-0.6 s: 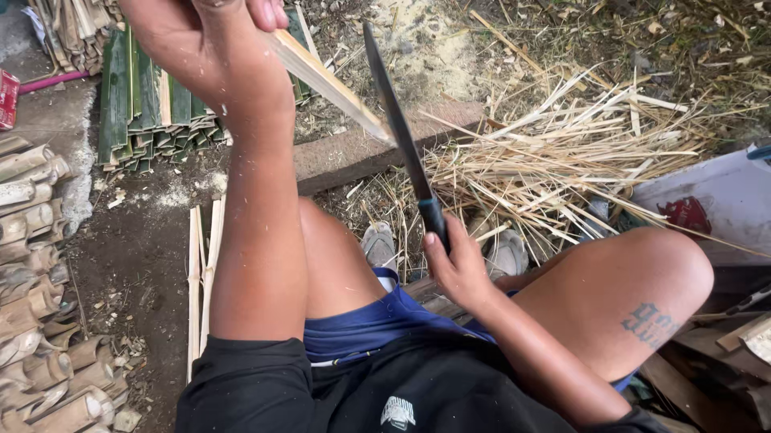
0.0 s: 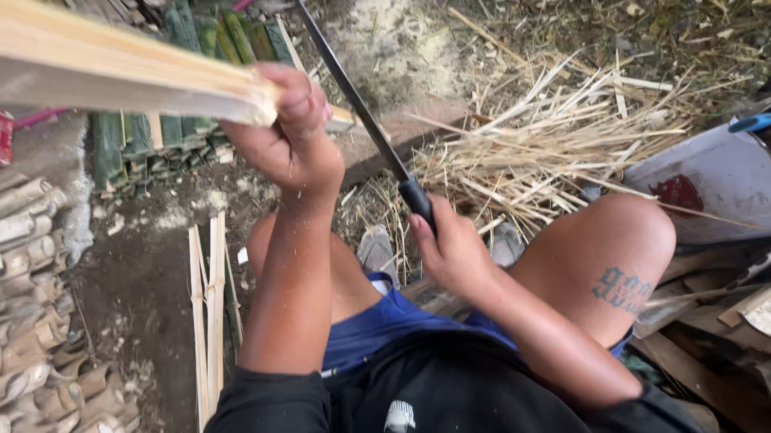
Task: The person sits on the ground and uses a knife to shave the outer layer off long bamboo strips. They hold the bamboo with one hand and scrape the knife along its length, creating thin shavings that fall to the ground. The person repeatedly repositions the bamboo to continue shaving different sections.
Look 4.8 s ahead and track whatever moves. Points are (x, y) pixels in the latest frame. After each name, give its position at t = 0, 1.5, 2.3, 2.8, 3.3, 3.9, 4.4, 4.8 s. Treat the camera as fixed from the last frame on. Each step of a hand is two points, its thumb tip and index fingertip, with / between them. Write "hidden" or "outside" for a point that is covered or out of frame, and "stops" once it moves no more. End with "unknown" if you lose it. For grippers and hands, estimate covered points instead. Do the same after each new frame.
long bamboo strip: (229, 91) (266, 6) (274, 17) outside (284, 36) (277, 53) (260, 56) (286, 42)
long knife with dark blue handle: (367, 123) (373, 87) (377, 114) (398, 127) (369, 111) (388, 130) (403, 176) (406, 172)
left hand: (298, 101)/(288, 87) (288, 27)/(298, 38) (288, 14)/(297, 18) (285, 1)/(304, 15) (315, 40)/(326, 49) (302, 46)/(313, 62) (289, 57)/(305, 69) (298, 47)/(311, 60)
right hand: (417, 230)/(424, 208) (389, 160)/(400, 166) (400, 171)/(414, 168) (403, 170)/(415, 169) (392, 174)/(404, 164) (397, 180)/(410, 178) (411, 205)/(422, 200) (424, 220)/(434, 216)

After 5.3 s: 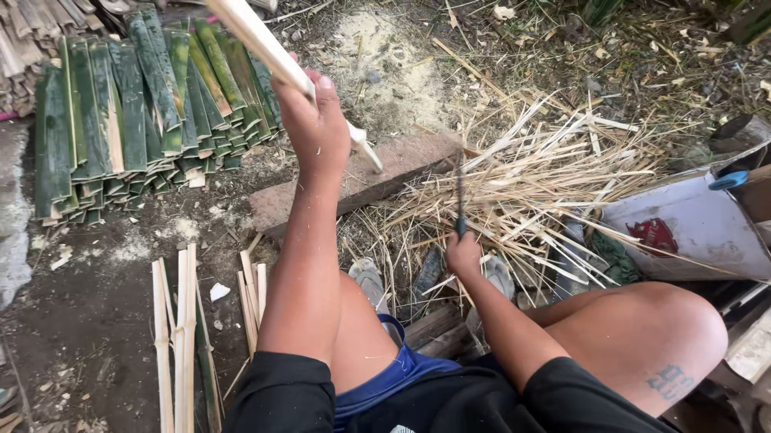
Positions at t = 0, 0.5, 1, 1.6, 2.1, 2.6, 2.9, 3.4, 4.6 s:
long bamboo strip: (293, 75) (233, 95) (192, 148) (221, 198) (226, 193) (224, 202) (224, 202) (183, 117) (223, 64)
long knife with dark blue handle: (459, 198) (407, 186) (370, 162) (359, 164) (328, 159) (319, 157) (329, 156) (351, 143) (360, 139)
left hand: (318, 79)/(295, 57) (201, 75)/(209, 41) (253, 143)/(250, 115) (275, 213)/(235, 167) (292, 215)/(264, 174) (295, 215)/(266, 174) (289, 212)/(258, 165) (306, 151)/(309, 129) (297, 100)/(308, 99)
right hand: (450, 234)/(461, 236) (423, 253)/(428, 260) (426, 284)/(430, 250) (413, 287)/(421, 260) (401, 281)/(410, 259) (390, 267)/(403, 253) (387, 260)/(401, 247) (385, 224)/(399, 224) (384, 216)/(395, 210)

